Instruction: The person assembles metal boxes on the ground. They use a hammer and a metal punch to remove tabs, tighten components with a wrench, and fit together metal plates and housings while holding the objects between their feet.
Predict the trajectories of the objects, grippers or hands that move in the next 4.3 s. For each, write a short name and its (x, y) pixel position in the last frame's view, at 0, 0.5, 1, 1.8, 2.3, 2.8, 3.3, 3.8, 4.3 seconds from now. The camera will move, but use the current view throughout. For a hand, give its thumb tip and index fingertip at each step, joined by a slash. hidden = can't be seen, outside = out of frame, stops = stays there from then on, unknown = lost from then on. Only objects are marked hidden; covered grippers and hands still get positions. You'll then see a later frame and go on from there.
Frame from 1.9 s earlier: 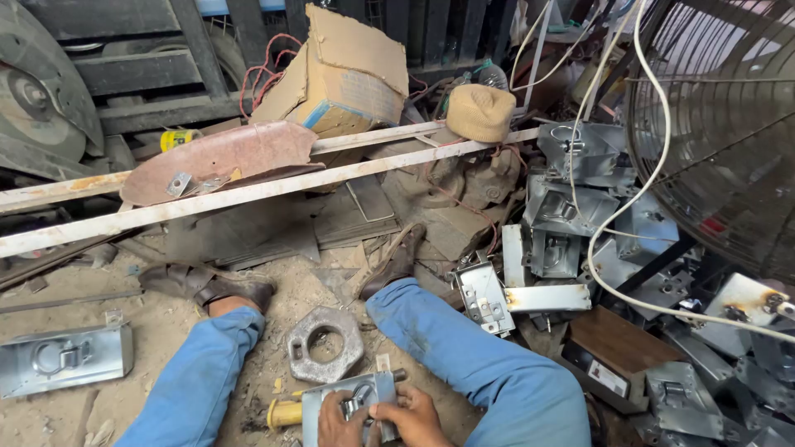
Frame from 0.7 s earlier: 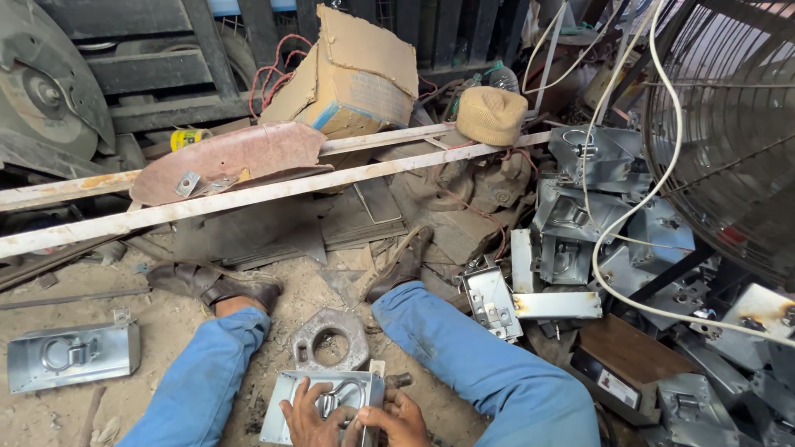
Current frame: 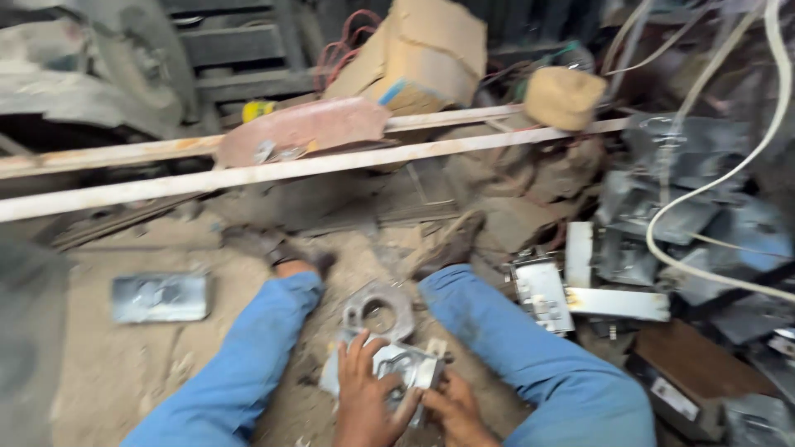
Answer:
silver metal latch box with ring handle: (385, 372) (387, 368) (379, 370) (379, 371) (384, 379) (383, 386) (362, 399) (329, 389) (319, 379)
left hand: (416, 395)/(399, 383) (409, 399)/(329, 338) (403, 400)/(331, 329) (372, 395)/(324, 326) (364, 381)/(318, 331) (370, 426)/(359, 396) (377, 380)/(362, 367) (339, 376)/(321, 373) (325, 369)/(309, 365)
right hand: (423, 392)/(420, 365) (407, 400)/(420, 361) (406, 403)/(412, 362) (410, 399)/(421, 357) (423, 384)/(427, 349) (433, 368)/(417, 358) (458, 334)/(444, 338) (464, 345)/(455, 343) (401, 416)/(402, 402)

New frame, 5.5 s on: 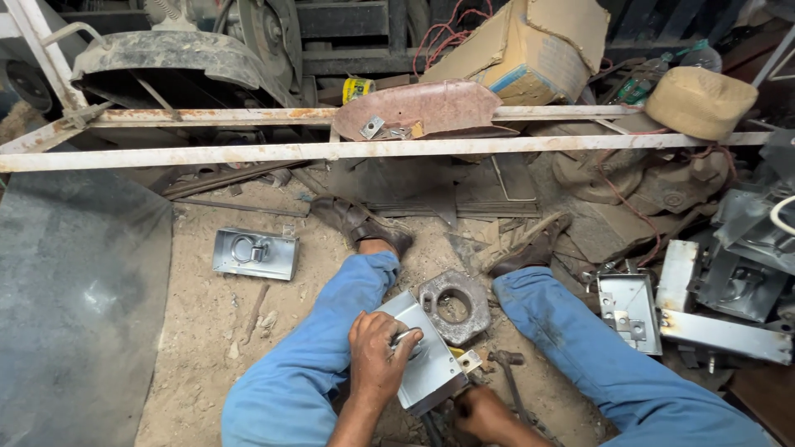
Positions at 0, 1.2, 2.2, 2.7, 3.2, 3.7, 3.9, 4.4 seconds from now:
silver metal latch box with ring handle: (416, 353) (455, 310) (451, 311) (452, 310) (452, 311) (459, 314) stops
silver open-ended wrench: hidden (577, 345) (580, 373) (566, 356) (503, 340) (487, 309) (487, 309) (482, 320)
left hand: (419, 334)/(409, 335) (469, 358)/(451, 300) (438, 354)/(445, 338) (442, 355)/(449, 337) (453, 351)/(450, 337) (474, 362)/(458, 343) (477, 361)/(457, 343) (457, 352)/(450, 350)
right hand: (457, 421)/(461, 411) (561, 340)/(564, 341) (570, 343)/(565, 345) (563, 357)/(553, 349) (507, 351)/(505, 335) (485, 314)/(483, 309) (486, 318)/(480, 311) (466, 340)/(480, 319)

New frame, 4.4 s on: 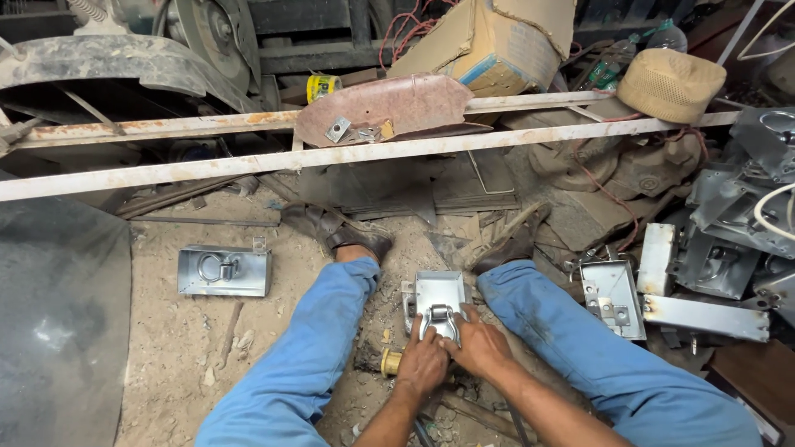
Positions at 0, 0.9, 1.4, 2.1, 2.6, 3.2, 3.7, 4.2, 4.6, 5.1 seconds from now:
silver open-ended wrench: (462, 325) (457, 337) (461, 325) (464, 302) (464, 310) (460, 331) (472, 315) (468, 314) (460, 331) (468, 305)
left hand: (439, 355)/(432, 353) (442, 353)/(437, 344) (446, 352)/(441, 346) (444, 352)/(441, 350) (470, 365)/(439, 350) (446, 347)/(441, 345) (453, 348)/(443, 345) (466, 367)/(441, 350) (446, 348)/(440, 348) (455, 351)/(443, 346)
right hand: (448, 344)/(460, 320) (443, 353)/(460, 321) (482, 347)/(461, 321) (468, 296)/(471, 288) (467, 311)/(464, 307) (471, 357)/(462, 327) (476, 318)/(470, 312) (465, 309)/(466, 308) (471, 359)/(462, 332) (473, 304)/(473, 300)

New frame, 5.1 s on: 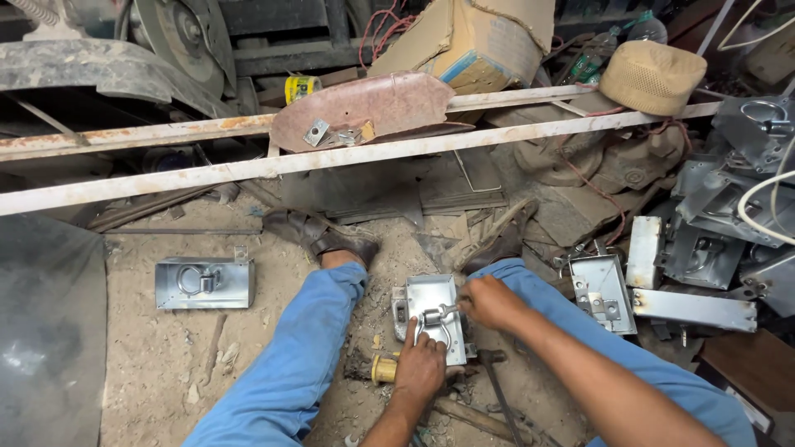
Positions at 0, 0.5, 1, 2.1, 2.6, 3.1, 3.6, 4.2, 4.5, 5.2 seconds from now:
silver metal latch box with ring handle: (435, 319) (435, 318) (434, 319) (436, 320) (430, 314) (427, 315) (438, 311) (426, 301) stops
silver open-ended wrench: (458, 307) (457, 303) (459, 330) (535, 369) (521, 362) (519, 403) outside stops
small metal-handled hammer: (499, 394) (499, 394) (499, 394) (499, 394) (499, 394) (499, 394) (501, 388) (491, 370) (491, 361) (508, 327)
left hand: (447, 354)/(434, 350) (453, 357)/(436, 349) (438, 353)/(433, 352) (444, 345)/(445, 339) (432, 295)/(429, 295) (428, 286)/(412, 283) (413, 298)/(400, 312) (396, 319)/(400, 300) (395, 311)/(391, 311) (434, 313)/(418, 302)
right hand: (463, 306)/(463, 302) (454, 302)/(454, 296) (463, 347)/(455, 336) (502, 373)/(502, 362) (479, 370)/(472, 365) (467, 400)/(455, 392) (483, 394)/(474, 377) (480, 388)/(486, 354) (482, 369)/(498, 341) (512, 327)/(502, 314)

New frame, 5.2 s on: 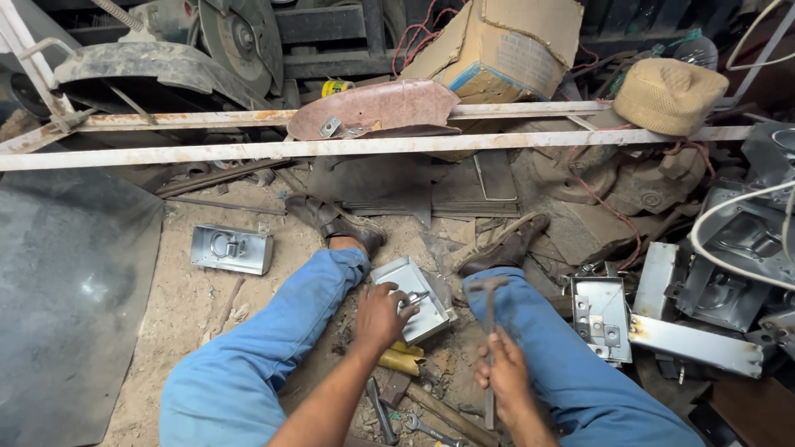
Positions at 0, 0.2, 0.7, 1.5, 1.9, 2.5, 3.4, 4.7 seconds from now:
small metal-handled hammer: (489, 335) (502, 322) (470, 328) (498, 333) (462, 339) (445, 355) hidden (493, 328)
left hand: (418, 309)/(407, 297) (409, 315)/(396, 294) (399, 321)/(398, 309) (404, 340)/(408, 320) (402, 336)/(407, 333) (407, 343)/(398, 308) (407, 346)/(403, 308) (389, 305)/(371, 260)
right hand: (493, 335)/(489, 323) (502, 329)/(498, 311) (474, 339)/(473, 324) (505, 337)/(500, 322) (467, 351)/(461, 348) (451, 368)/(445, 358) outside/(155, 442) (490, 349)/(490, 346)

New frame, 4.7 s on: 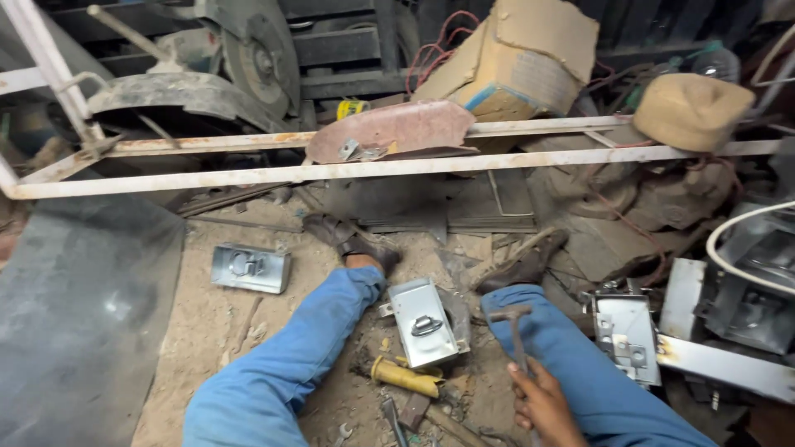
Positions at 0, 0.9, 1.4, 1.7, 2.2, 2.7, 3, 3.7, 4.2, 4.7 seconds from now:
small metal-handled hammer: (519, 350) (508, 348) (465, 370) (459, 370) (482, 329) (479, 330) (487, 327) (472, 340) (483, 332) (498, 336)
left hand: (409, 324)/(390, 278) (433, 369)/(419, 333) (425, 336)/(421, 329) (415, 301)/(415, 300) (411, 309)/(416, 309) (412, 311)/(416, 312) (410, 311)/(415, 313) (413, 311)/(417, 313) (412, 312)/(416, 316) (450, 362)/(431, 342)
right hand: (513, 369)/(512, 366) (502, 358)/(501, 344) (464, 389)/(464, 372) (458, 395)/(458, 375) (479, 351)/(482, 329) (472, 352)/(477, 332) (484, 345)/(485, 325) (471, 355)/(471, 337) (480, 349)/(482, 330) (495, 351)/(496, 329)

